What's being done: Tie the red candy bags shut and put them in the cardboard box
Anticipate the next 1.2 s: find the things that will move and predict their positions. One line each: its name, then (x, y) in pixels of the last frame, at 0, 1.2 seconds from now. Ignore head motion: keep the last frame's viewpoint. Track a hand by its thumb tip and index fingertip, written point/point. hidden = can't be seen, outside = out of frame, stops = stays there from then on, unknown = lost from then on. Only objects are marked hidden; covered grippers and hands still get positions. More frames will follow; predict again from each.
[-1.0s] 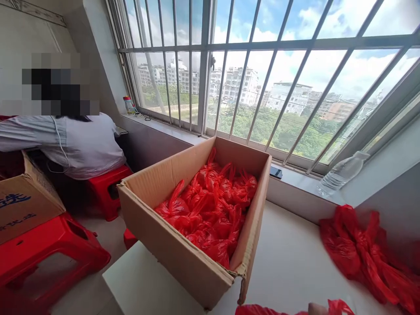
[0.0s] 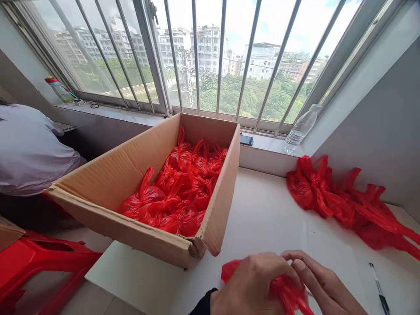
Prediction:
red plastic candy bag: (266, 284) (259, 271)
left hand: (291, 290)/(299, 293) (260, 280)/(275, 259)

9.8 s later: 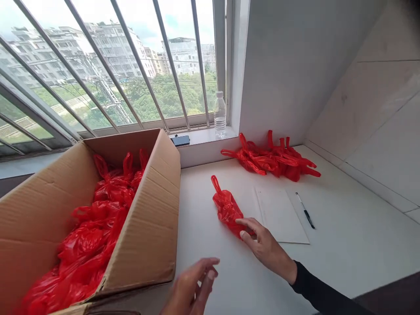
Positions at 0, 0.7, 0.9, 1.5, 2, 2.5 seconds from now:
red plastic candy bag: (230, 213) (236, 258) (236, 258) (241, 260) (242, 256) (248, 256)
right hand: (242, 230)/(234, 222) (250, 247)/(245, 248) (264, 238)/(261, 240) (268, 237)/(267, 240) (272, 230)/(273, 237) (284, 238)/(285, 248)

